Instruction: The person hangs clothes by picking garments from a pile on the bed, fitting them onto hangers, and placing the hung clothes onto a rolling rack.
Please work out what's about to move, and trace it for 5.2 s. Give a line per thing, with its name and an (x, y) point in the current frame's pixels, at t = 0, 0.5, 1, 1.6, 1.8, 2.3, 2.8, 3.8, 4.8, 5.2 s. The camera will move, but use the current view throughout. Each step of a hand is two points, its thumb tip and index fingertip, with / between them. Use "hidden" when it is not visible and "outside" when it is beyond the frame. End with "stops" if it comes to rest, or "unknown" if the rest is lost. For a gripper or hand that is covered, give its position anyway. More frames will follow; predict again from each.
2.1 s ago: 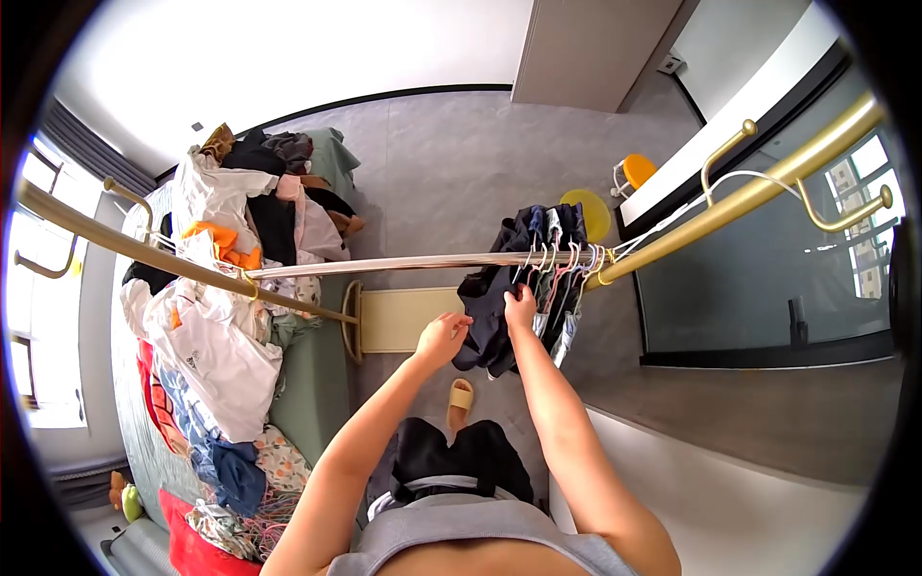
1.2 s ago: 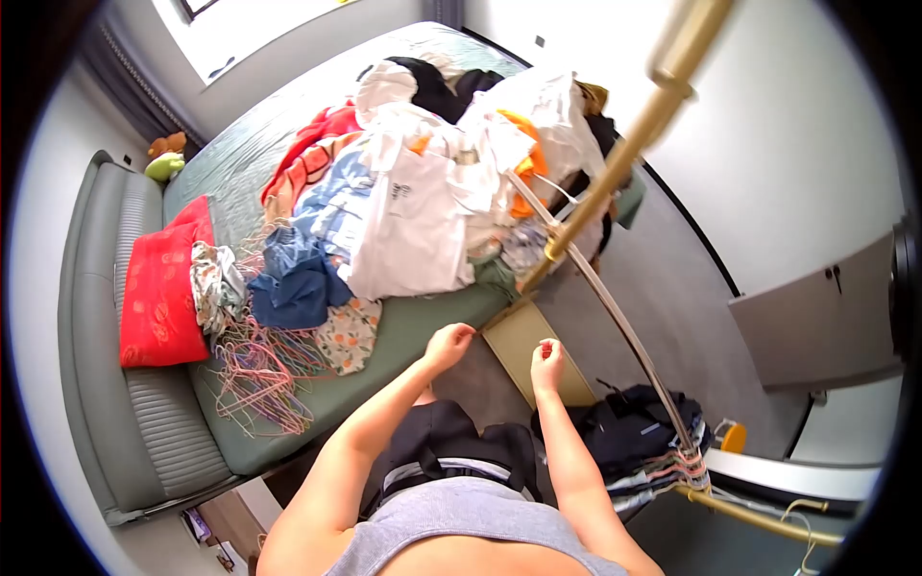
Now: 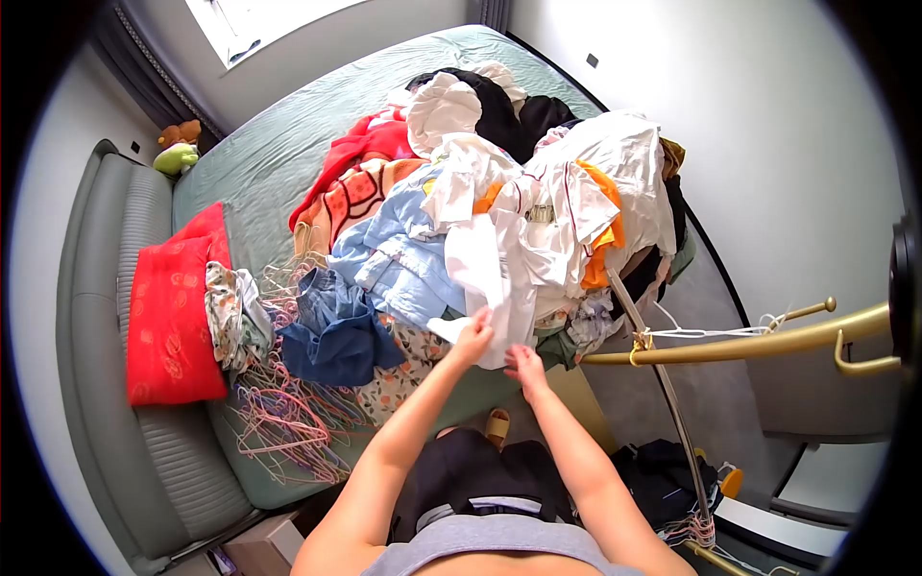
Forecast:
white T-shirt with black print: (487, 288) (502, 399) (408, 412) (333, 442) (307, 450) (296, 469) (286, 473) (290, 472) (298, 461) (343, 454)
purple hanger: hidden hidden hidden (268, 406) (268, 406) (268, 406) (268, 406) (248, 379) (333, 470) (410, 471)
left hand: (489, 330)/(490, 311) (461, 379)/(485, 375) (446, 438)/(450, 430) (311, 470)/(310, 467) (274, 481)/(275, 479) (279, 508)/(262, 489) (269, 510)/(253, 495) (270, 503)/(257, 488) (263, 441)/(255, 419) (401, 502)/(399, 480)
right hand: (512, 345)/(509, 346) (526, 415)/(515, 395) (468, 426)/(451, 411) (324, 463)/(319, 456) (325, 451)/(321, 444) (290, 430)/(294, 425) (302, 434)/(306, 428) (258, 393)/(257, 393) (347, 475)/(348, 476) (390, 480)/(391, 478)

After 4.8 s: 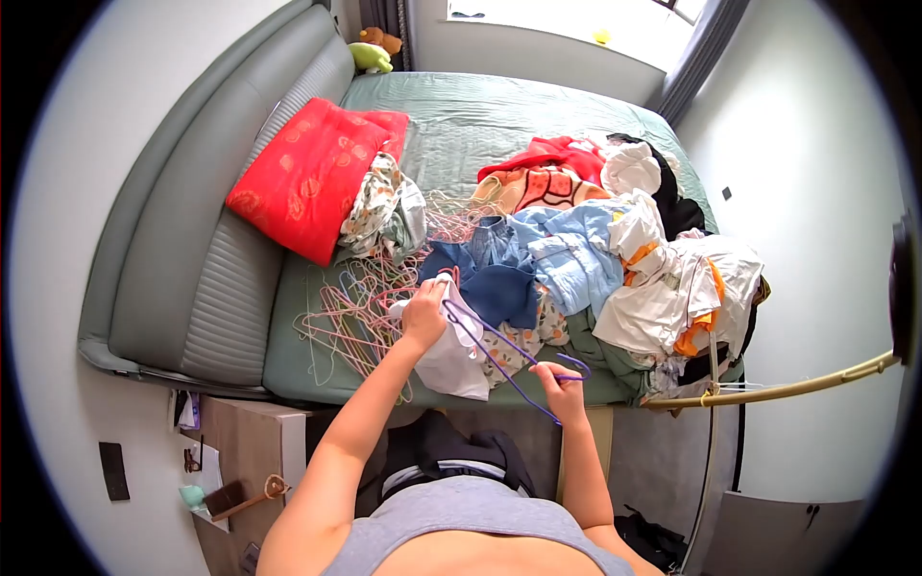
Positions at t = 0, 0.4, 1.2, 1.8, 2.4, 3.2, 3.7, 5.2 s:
white T-shirt with black print: (451, 346) (526, 348) (627, 432) (621, 417) (618, 396) (627, 461) (651, 515) (651, 523)
purple hanger: (516, 360) (597, 387) (708, 441) (682, 416) (669, 406) (696, 481) (705, 532) (712, 531)
left hand: (437, 307)/(446, 283) (580, 404)/(603, 377) (673, 428)/(670, 419) (646, 381)/(647, 378) (627, 368)/(627, 361) (660, 408)/(661, 404) (668, 529)/(682, 525) (605, 323)/(600, 313)
right hand: (540, 366)/(534, 369) (583, 381)/(577, 383) (682, 445)/(692, 442) (664, 464)/(668, 462) (652, 454)/(658, 446) (661, 505)/(654, 506) (670, 536)/(665, 534) (628, 396)/(629, 391)

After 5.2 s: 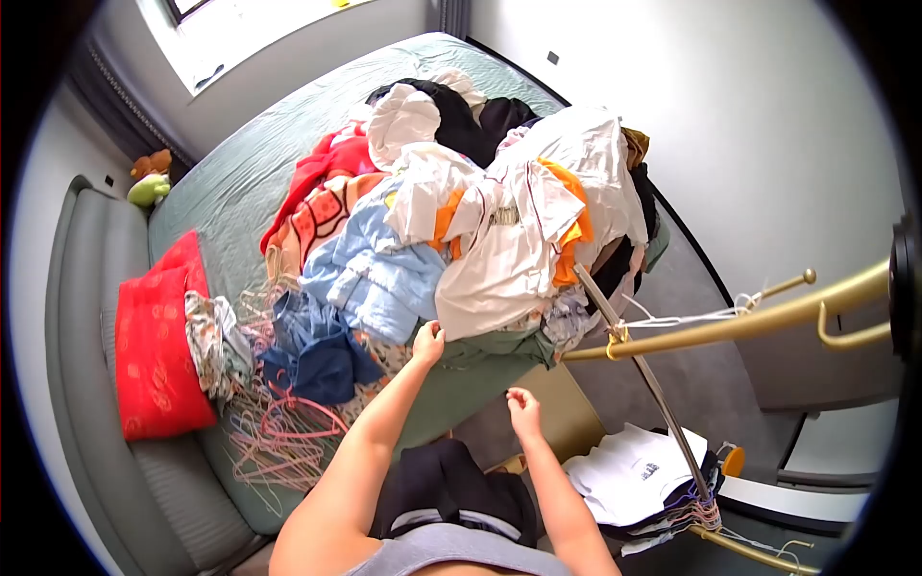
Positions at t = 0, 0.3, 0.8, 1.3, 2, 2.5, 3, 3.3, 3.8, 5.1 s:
white T-shirt with red trim: (507, 252) (511, 248) (484, 320) (450, 422) (400, 512) (288, 483) (258, 500) (249, 495) (246, 483) (270, 487)
pink hanger: (303, 412) (303, 412) (303, 412) (303, 412) (303, 412) (303, 412) (300, 415) (278, 417) (229, 396) (297, 477)
left hand: (443, 329)/(434, 319) (462, 293)/(455, 294) (453, 374)/(458, 375) (433, 412)/(433, 392) (347, 524)/(353, 515) (277, 521)/(276, 512) (233, 519)/(232, 513) (226, 514)/(227, 511) (208, 485)/(211, 479) (270, 512)/(262, 502)
right hand: (510, 398)/(509, 391) (492, 395)/(491, 390) (474, 358)/(471, 342) (497, 431)/(499, 416) (374, 517)/(369, 509) (296, 503)/(295, 500) (330, 419)/(337, 396) (304, 418)/(303, 417) (272, 403)/(268, 406) (294, 519)/(295, 508)

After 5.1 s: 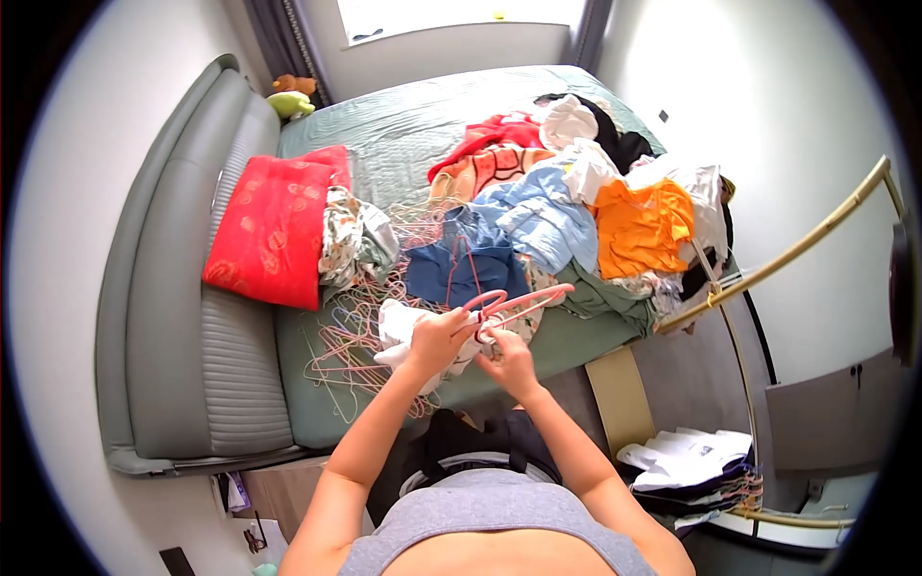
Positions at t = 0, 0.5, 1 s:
white T-shirt with red trim: (425, 341) (551, 375) (645, 403)
pink hanger: (504, 307) (592, 338) (657, 381)
left hand: (475, 327)/(466, 317) (578, 344)/(566, 341) (650, 378)/(642, 370)
right hand: (480, 352)/(490, 338) (575, 405)/(580, 394) (685, 420)/(688, 417)

